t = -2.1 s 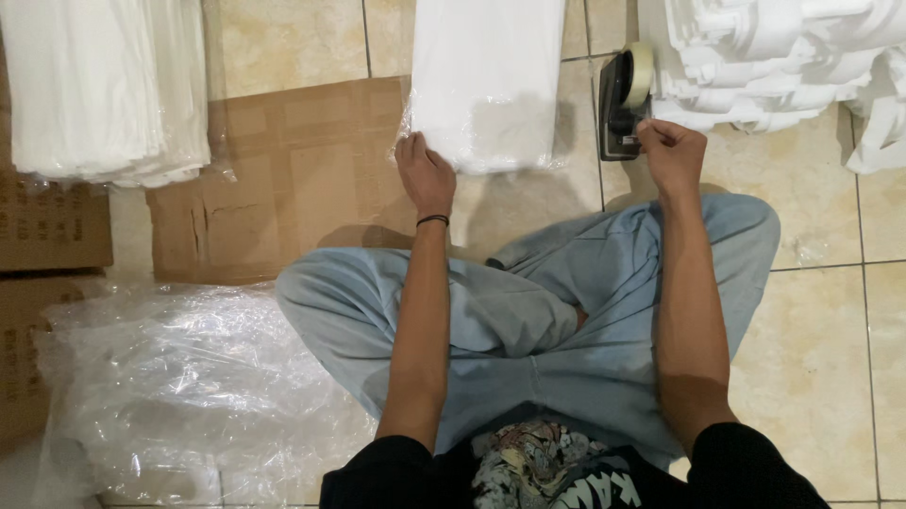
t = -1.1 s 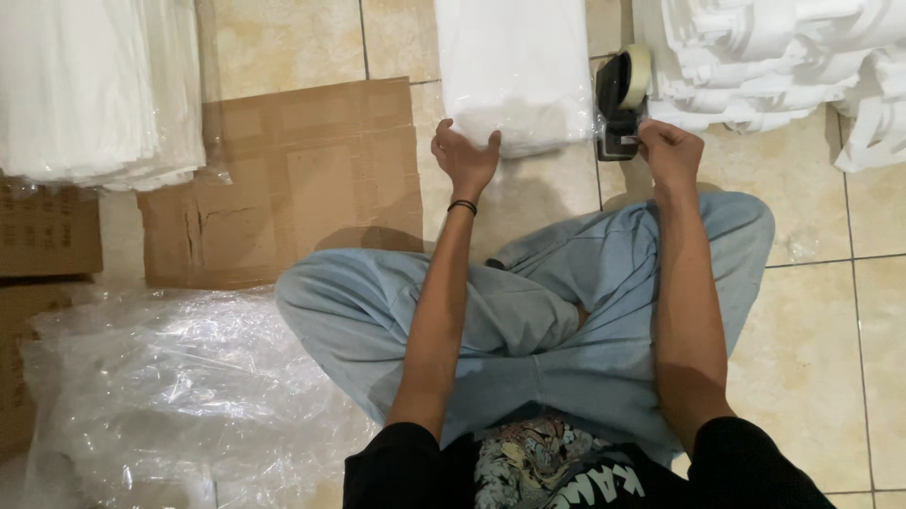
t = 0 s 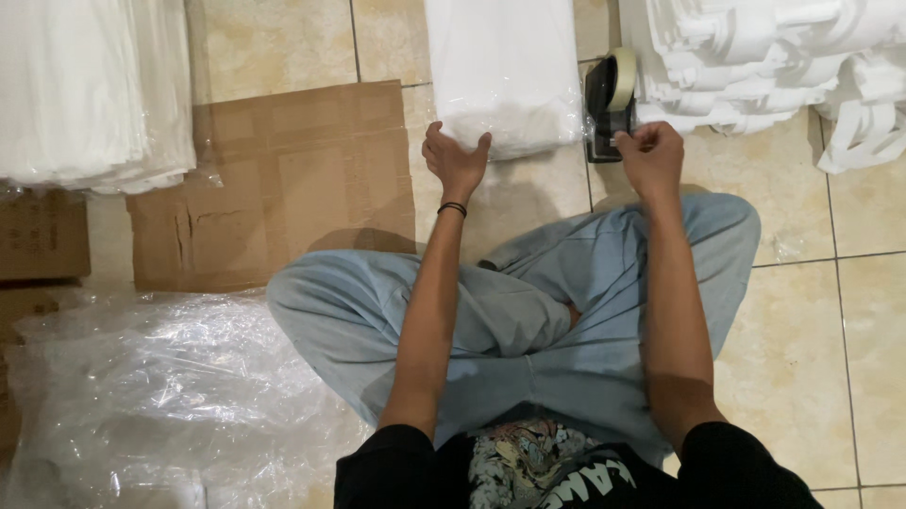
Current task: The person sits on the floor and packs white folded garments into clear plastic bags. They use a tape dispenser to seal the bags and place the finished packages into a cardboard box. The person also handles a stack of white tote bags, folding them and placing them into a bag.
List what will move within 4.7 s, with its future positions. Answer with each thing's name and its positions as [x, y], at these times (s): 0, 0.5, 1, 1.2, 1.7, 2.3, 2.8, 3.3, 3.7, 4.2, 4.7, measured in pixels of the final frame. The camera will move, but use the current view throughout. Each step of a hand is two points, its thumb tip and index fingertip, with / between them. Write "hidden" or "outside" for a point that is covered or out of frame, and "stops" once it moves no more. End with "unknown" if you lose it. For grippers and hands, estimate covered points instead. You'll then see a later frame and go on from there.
white folded fabric pack in clear plastic bag: [503, 73] [501, 59] [505, 54] [501, 60] [507, 57] stops
left hand: [488, 138]/[441, 125] [473, 134]/[429, 119] [452, 105]/[424, 127] [450, 127]/[413, 137] [452, 121]/[426, 120] [441, 113]/[437, 111] [439, 115]/[432, 125] [463, 119]/[450, 120] [480, 129]/[454, 129] stops
right hand: [625, 134]/[637, 139] [541, 115]/[574, 92] [550, 111]/[585, 92] [545, 114]/[577, 91] [543, 115]/[573, 91] [481, 122]/[470, 132] [488, 117]/[478, 124] [484, 115]/[474, 122] [483, 124]/[478, 143] [635, 135]/[640, 127] [639, 117]/[630, 122]

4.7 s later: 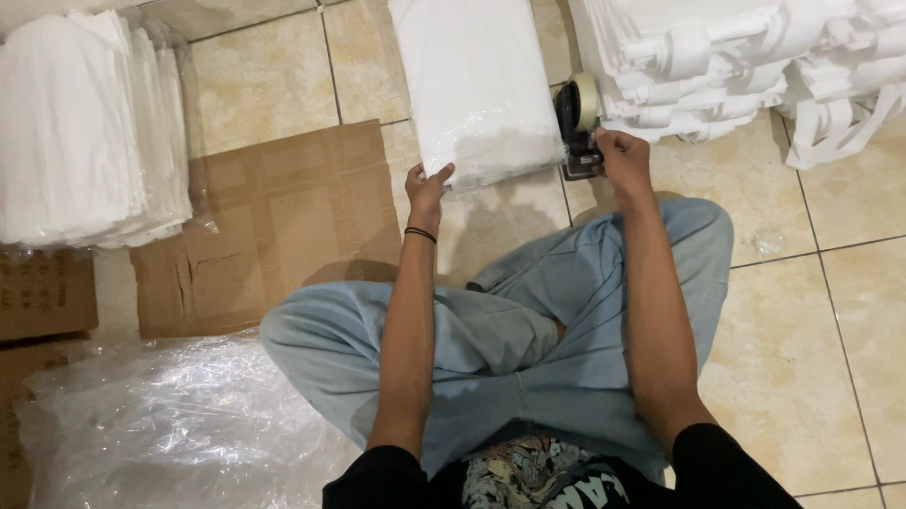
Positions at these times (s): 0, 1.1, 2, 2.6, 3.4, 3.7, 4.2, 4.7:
strip of clear tape: hidden hidden [592, 145] [588, 147] [601, 164] [514, 186] [437, 161] [437, 165]
left hand: [454, 164]/[427, 164] [452, 161]/[427, 161] [455, 162]/[427, 160] [453, 161]/[426, 160] [452, 162]/[426, 161] [447, 155]/[432, 161] [433, 145]/[439, 160] [426, 148]/[440, 157]
right hand: [601, 134]/[594, 138] [598, 137]/[592, 129] [595, 143]/[611, 143] [594, 148]/[609, 148] [612, 164]/[608, 169] [511, 177]/[510, 176] [435, 147]/[435, 147] [436, 146]/[436, 146]

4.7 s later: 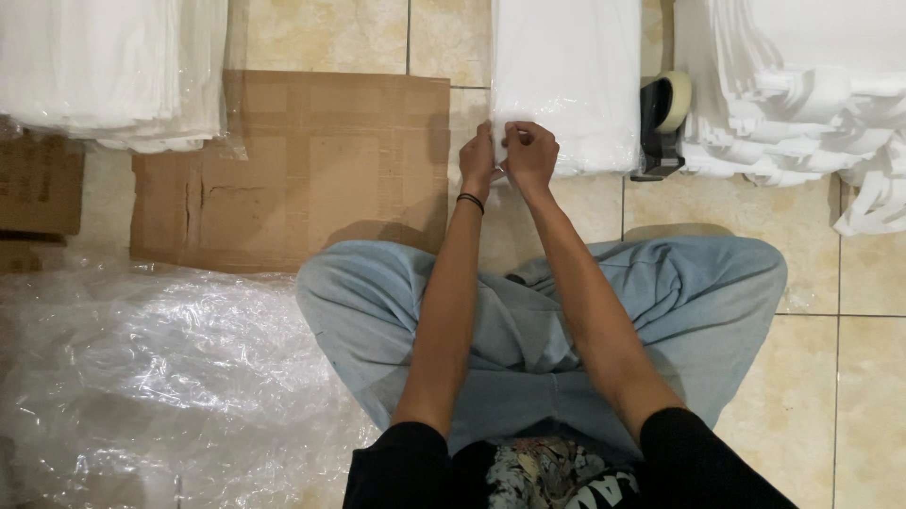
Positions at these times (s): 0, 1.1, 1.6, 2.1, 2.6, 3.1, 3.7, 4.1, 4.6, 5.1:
white folded fabric pack in clear plastic bag: [566, 81] [566, 70] [565, 66] [564, 54] [558, 70] [555, 95] [553, 97] [551, 94] [563, 108] [643, 145]
left hand: [491, 125]/[498, 139] [508, 130]/[498, 135] [504, 129]/[495, 134] [497, 125]/[489, 129] [513, 140]/[478, 134] [518, 135]/[500, 104] [540, 143]/[536, 107] [488, 127]/[457, 95] [499, 160]/[473, 151] [393, 147]/[472, 137]
right hand: [510, 127]/[508, 127] [511, 120]/[547, 94] [505, 116]/[532, 120] [546, 96]/[540, 108] [579, 193]/[604, 134] [570, 162]/[591, 125] [539, 150]/[550, 115] [570, 157]/[603, 131] [614, 160]/[604, 162] [846, 164]/[813, 158]

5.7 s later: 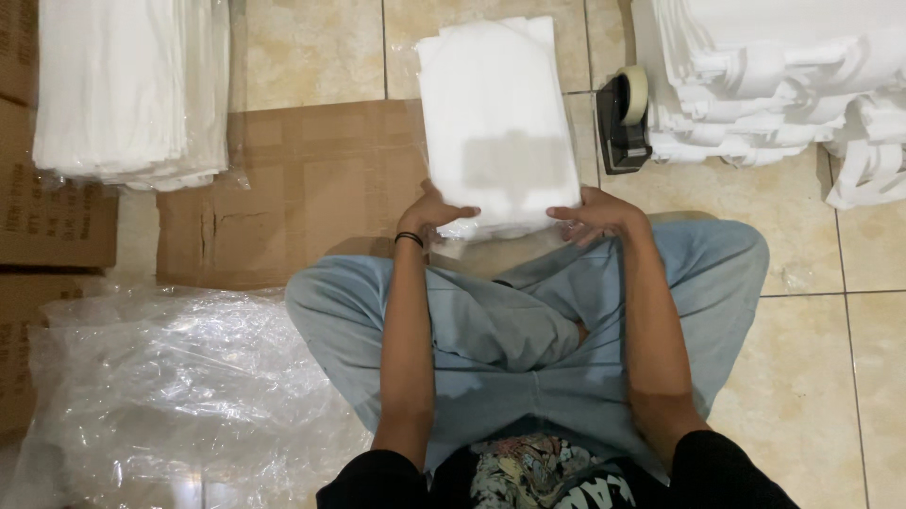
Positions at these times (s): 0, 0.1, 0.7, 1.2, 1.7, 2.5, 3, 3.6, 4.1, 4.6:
white folded fabric pack in clear plastic bag: [498, 127] [500, 134] [504, 101] [505, 98] [511, 148] stops
left hand: [482, 210]/[428, 181] [474, 215]/[432, 176] [460, 212]/[440, 146] [466, 204]/[446, 150] [448, 163]/[415, 134] [494, 165]/[474, 133] stops
right hand: [544, 213]/[560, 201] [549, 221]/[556, 220] [548, 188]/[568, 178] [553, 164]/[571, 168] [572, 210]/[622, 174] [499, 120]/[494, 94] [500, 120]/[495, 98] [500, 118]/[497, 114] [501, 120]/[494, 103] [500, 122]/[493, 101]

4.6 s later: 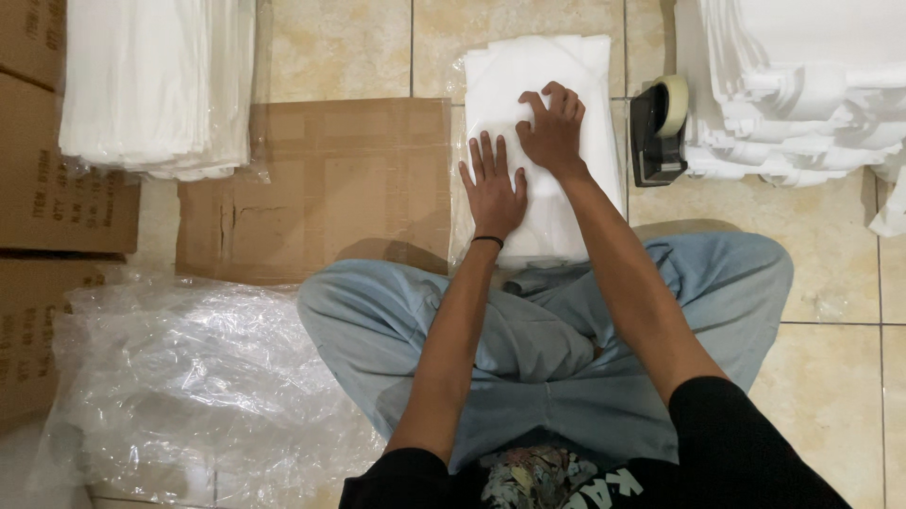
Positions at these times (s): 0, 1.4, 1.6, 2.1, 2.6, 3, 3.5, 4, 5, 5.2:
white folded fabric pack in clear plastic bag: [542, 150] [542, 150] [542, 150] [542, 150] [544, 150] [543, 150] [540, 152] [536, 142] [537, 127] [534, 129]
left hand: [519, 170]/[499, 137] [519, 170]/[500, 136] [520, 169]/[500, 136] [520, 169]/[500, 137] [520, 170]/[501, 136] [521, 169]/[501, 135] [521, 171]/[502, 136] [517, 161]/[498, 126] [519, 192]/[490, 156] [527, 198]/[496, 164]
right hand: [529, 123]/[523, 101] [528, 120]/[531, 104] [529, 119]/[525, 102] [528, 118]/[525, 102] [531, 119]/[526, 104] [529, 121]/[525, 101] [544, 177]/[547, 142] [555, 158]/[571, 126] [553, 189]/[582, 148] [560, 191]/[589, 160]

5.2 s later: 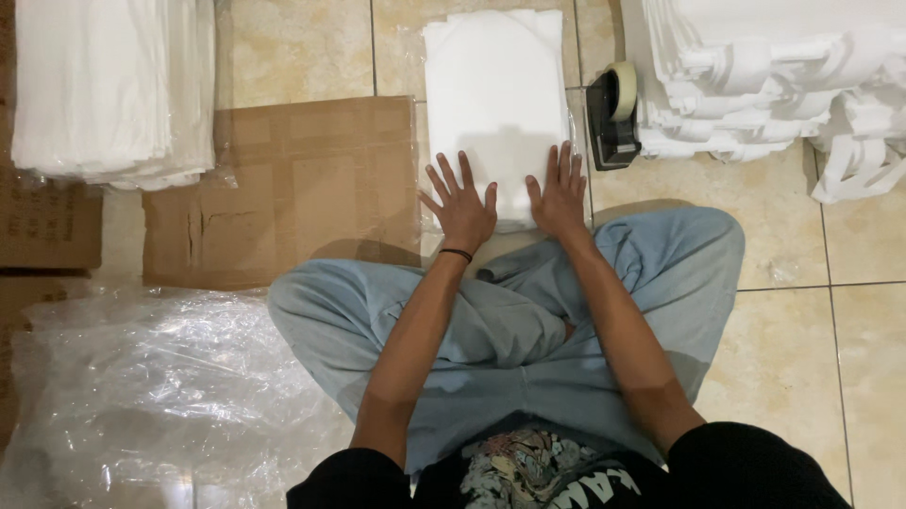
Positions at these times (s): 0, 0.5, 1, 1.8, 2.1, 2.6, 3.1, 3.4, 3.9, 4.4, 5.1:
white folded fabric pack in clear plastic bag: [497, 119] [497, 119] [497, 122] [491, 133] [479, 139] [480, 131] [318, 40] [288, 30] [278, 19] [268, 1] [120, 14]
left hand: [495, 186]/[462, 155] [465, 194]/[427, 186] [455, 166]/[442, 179] [452, 173]/[440, 183] [376, 148]/[395, 161] [434, 167]/[419, 190] [217, 120]/[206, 163] [180, 81]/[203, 108] [166, 83]/[182, 131] [156, 72]/[166, 135] [456, 132]/[446, 126]
right hand: [526, 178]/[552, 147] [532, 197]/[562, 174] [546, 172]/[558, 177] [545, 156]/[537, 187] [529, 136]/[524, 162] [529, 110]/[515, 124] [364, 32]/[365, 2] outside outside outside [502, 114]/[495, 103]

